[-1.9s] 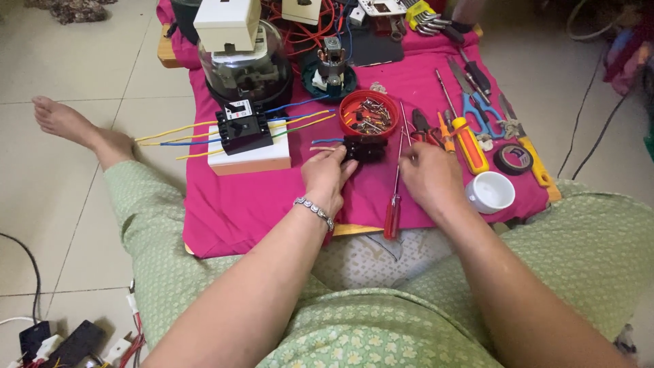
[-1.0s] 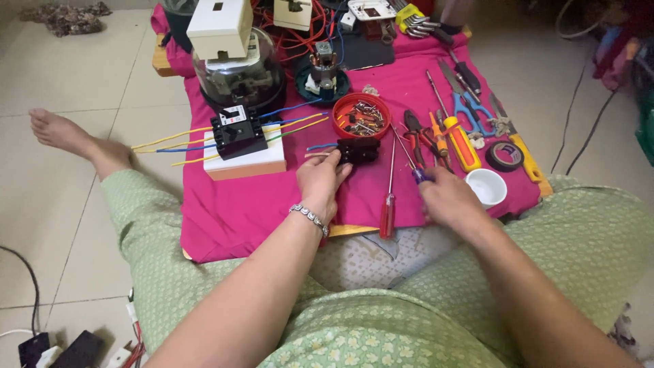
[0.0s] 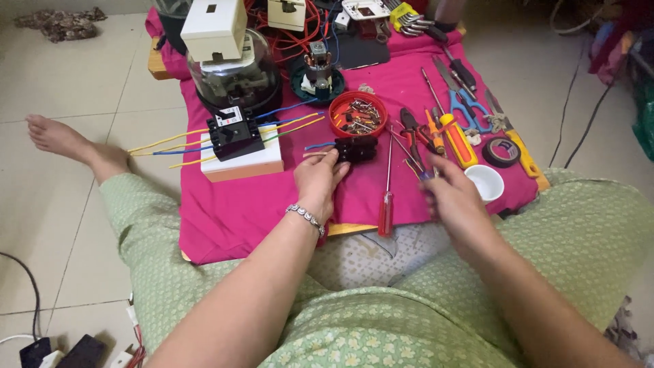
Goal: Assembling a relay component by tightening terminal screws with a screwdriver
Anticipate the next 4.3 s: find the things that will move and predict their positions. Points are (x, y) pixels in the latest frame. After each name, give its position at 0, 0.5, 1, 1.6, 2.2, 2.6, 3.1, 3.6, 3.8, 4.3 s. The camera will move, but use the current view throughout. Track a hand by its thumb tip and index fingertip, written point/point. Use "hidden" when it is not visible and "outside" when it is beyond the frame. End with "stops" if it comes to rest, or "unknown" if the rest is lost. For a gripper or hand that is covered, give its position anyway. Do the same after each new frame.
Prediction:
long red-handled screwdriver: (388, 191) (388, 191) (388, 191) (389, 193) (395, 210) (394, 205) (405, 244) (392, 236) (407, 233) (401, 224)
purple-handled screwdriver: (419, 169) (417, 139) (393, 141) (393, 146) stops
right hand: (427, 185)/(428, 164) (416, 173)/(407, 151) (378, 181)/(393, 160) (393, 182)/(394, 181) (384, 209)/(389, 205) (404, 214)/(396, 198) (407, 246)/(391, 235) (404, 259)/(387, 212) (410, 249)/(400, 221) (408, 239)/(401, 217)

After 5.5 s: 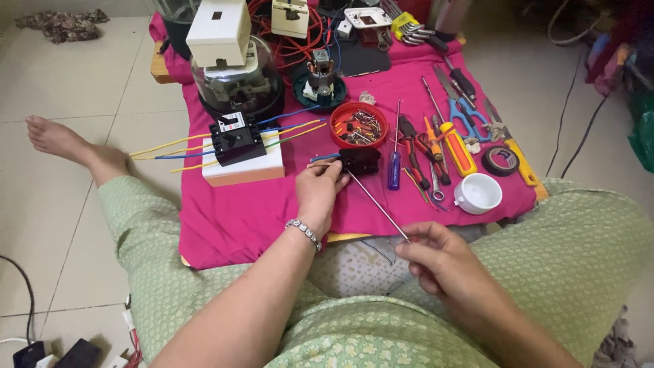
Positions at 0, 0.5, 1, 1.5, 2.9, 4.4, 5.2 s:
small black relay with short wires: (360, 160) (360, 160) (361, 161) (361, 161) (365, 163) (351, 163) (363, 187)
long red-handled screwdriver: (407, 240) (404, 240) (403, 244) (403, 235) (402, 241) (429, 196) (396, 168)
left hand: (336, 164)/(341, 166) (336, 164)/(341, 164) (338, 162)/(343, 164) (337, 164)/(342, 167) (342, 164)/(346, 167) (329, 147)/(334, 155) (348, 151)/(352, 165)
right hand: (400, 250)/(399, 236) (411, 238)/(400, 247) (413, 238)/(397, 243) (412, 239)/(397, 238) (413, 237)/(390, 228) (417, 205)/(418, 206) (377, 167)/(382, 175)

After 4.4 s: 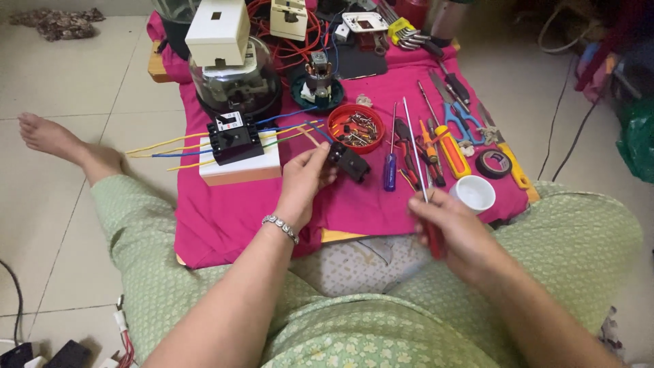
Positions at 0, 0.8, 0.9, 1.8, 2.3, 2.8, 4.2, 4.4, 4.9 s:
small black relay with short wires: (348, 163) (360, 186) (365, 177) (346, 162) stops
long red-handled screwdriver: (424, 194) (392, 167) (400, 167) (412, 167) (404, 226) (398, 225) (393, 232) (390, 238) (396, 232)
left hand: (327, 146)/(331, 154) (345, 150)/(349, 165) (346, 150)/(348, 164) (340, 152)/(333, 154) (320, 155)/(335, 159) (323, 156)/(338, 155) (330, 159)/(342, 154) (329, 160)/(341, 154) (325, 156)/(340, 154)
right hand: (412, 203)/(414, 205) (373, 166)/(378, 174) (384, 160)/(386, 172) (402, 164)/(391, 163) (403, 239)/(398, 216) (397, 235)/(389, 220) (396, 244)/(391, 228) (391, 252)/(386, 232) (398, 242)/(392, 229)

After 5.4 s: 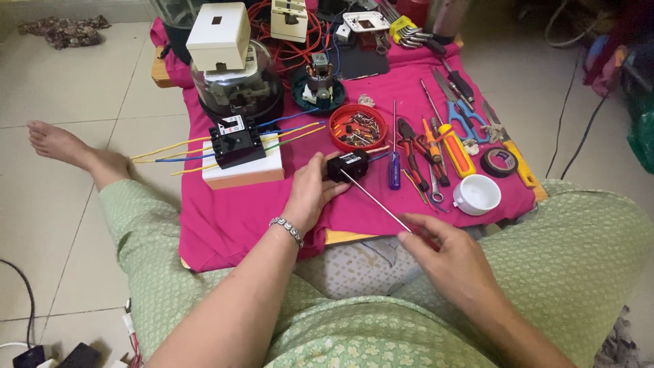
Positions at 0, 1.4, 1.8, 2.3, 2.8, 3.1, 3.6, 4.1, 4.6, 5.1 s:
long red-handled screwdriver: (406, 228) (408, 231) (410, 234) (405, 229) (438, 188) (425, 180) (427, 152) (449, 135) (493, 95) (433, 149)
short red wire: (441, 137) (441, 137) (441, 137) (441, 137) (441, 137) (441, 137) (441, 137) (435, 135) (456, 96) (381, 144)
left hand: (320, 155)/(341, 154) (342, 166)/(345, 155) (343, 167)/(345, 156) (349, 163)/(342, 154) (339, 152)/(338, 156) (335, 155)/(334, 162) (355, 182)/(337, 157) (348, 182)/(338, 158) (343, 182)/(334, 156) (338, 161)/(329, 151)
right hand: (402, 241)/(402, 220) (405, 243)/(407, 227) (406, 247)/(406, 223) (409, 242)/(403, 231) (433, 209)/(427, 203) (418, 185)/(427, 178) (420, 163)/(428, 158) (432, 150)/(438, 137) (475, 108)/(491, 83) (407, 155)/(418, 134)

